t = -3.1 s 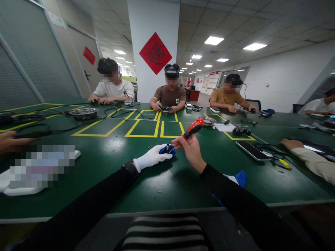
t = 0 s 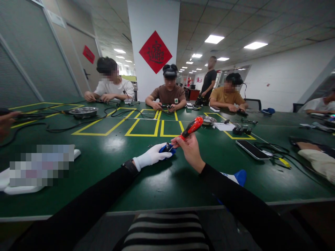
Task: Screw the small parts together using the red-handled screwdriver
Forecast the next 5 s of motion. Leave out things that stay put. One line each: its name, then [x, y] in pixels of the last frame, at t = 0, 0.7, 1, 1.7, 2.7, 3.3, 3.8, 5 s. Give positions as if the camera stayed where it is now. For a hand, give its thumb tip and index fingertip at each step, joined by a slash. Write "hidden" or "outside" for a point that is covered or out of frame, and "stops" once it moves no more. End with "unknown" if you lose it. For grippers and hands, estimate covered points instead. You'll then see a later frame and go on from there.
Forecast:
red-handled screwdriver: [188, 130] [186, 130] [183, 130] [186, 130] [183, 132] [185, 131] [186, 132] [194, 140]
left hand: [173, 155]/[174, 151] [173, 154]/[173, 151] [173, 154]/[174, 150] [173, 155]/[173, 151] [173, 157]/[174, 149] [174, 155]/[174, 151] [173, 155]/[174, 152] [171, 153]/[167, 132]
right hand: [177, 137]/[182, 133] [178, 136]/[181, 132] [182, 136]/[178, 130] [178, 137]/[181, 133] [176, 141]/[176, 132] [177, 140]/[177, 131] [175, 140]/[179, 135] [200, 134]/[194, 139]

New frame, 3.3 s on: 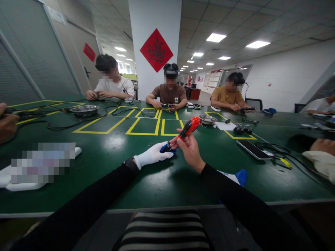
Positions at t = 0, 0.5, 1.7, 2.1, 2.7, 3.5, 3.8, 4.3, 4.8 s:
red-handled screwdriver: [186, 130] [187, 131] [194, 139] [204, 135] [184, 138] [186, 135] [188, 135] [187, 133] [173, 151]
left hand: [175, 154]/[175, 150] [174, 154]/[174, 151] [172, 152]/[168, 131] [159, 134]/[154, 120] [153, 137]/[144, 131] [152, 131]/[153, 133] [160, 135]/[160, 136] [156, 133]/[158, 133] [160, 136]/[163, 138]
right hand: [178, 139]/[178, 130] [176, 139]/[181, 134] [201, 133]/[195, 138] [200, 129]/[199, 135] [185, 134]/[181, 139] [191, 129]/[185, 134] [193, 129]/[186, 133] [185, 133]/[184, 129] [180, 150]/[170, 148]

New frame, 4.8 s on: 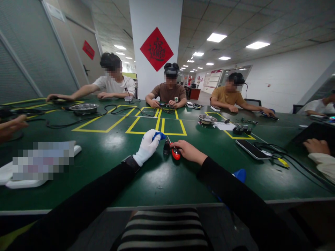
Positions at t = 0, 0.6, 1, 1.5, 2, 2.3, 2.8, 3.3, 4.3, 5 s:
left hand: [160, 135]/[163, 137] [167, 142]/[167, 139] [169, 145]/[171, 142] [168, 146]/[170, 146] [168, 145]/[170, 141] [172, 155]/[171, 131] [169, 153]/[173, 142] [169, 154]/[171, 146] stops
right hand: [180, 149]/[170, 147] [173, 144]/[169, 142] [173, 144]/[170, 144] [170, 149]/[170, 148] [174, 143]/[174, 143] [173, 146]/[173, 146] [172, 150]/[172, 150] [171, 150]/[171, 151] [171, 151]/[172, 151] [180, 149]/[173, 147]

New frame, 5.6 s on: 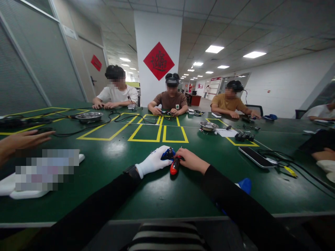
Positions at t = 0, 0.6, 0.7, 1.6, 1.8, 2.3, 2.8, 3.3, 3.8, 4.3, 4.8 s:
red-handled screwdriver: [175, 164] [189, 136] [195, 137] [193, 144] [190, 144] [192, 143] [191, 144] [190, 144] [193, 144] stops
right hand: [181, 160]/[174, 159] [183, 142]/[183, 142] [189, 140]/[187, 140] [185, 146]/[183, 145] [182, 148]/[180, 146] [183, 147]/[181, 145] [182, 148]/[180, 146] [182, 148]/[180, 147] [184, 147]/[182, 145] stops

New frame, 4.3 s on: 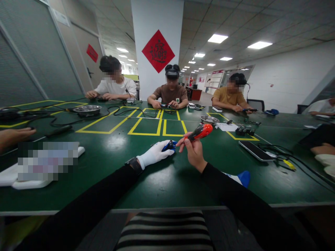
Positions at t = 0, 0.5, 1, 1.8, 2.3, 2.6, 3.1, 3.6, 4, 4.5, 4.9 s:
red-handled screwdriver: [195, 135] [195, 134] [194, 135] [195, 135] [196, 135] [196, 134] [195, 135] [193, 134] [191, 132] [187, 131] [189, 129]
right hand: [186, 139]/[184, 137] [186, 138]/[184, 137] [185, 139]/[183, 137] [185, 139]/[184, 137] [187, 139]/[185, 137] [187, 139]/[185, 137] [185, 140]/[183, 138] [184, 139]/[182, 138] [182, 137]/[182, 134] [179, 137]/[179, 132] [180, 135]/[180, 130]

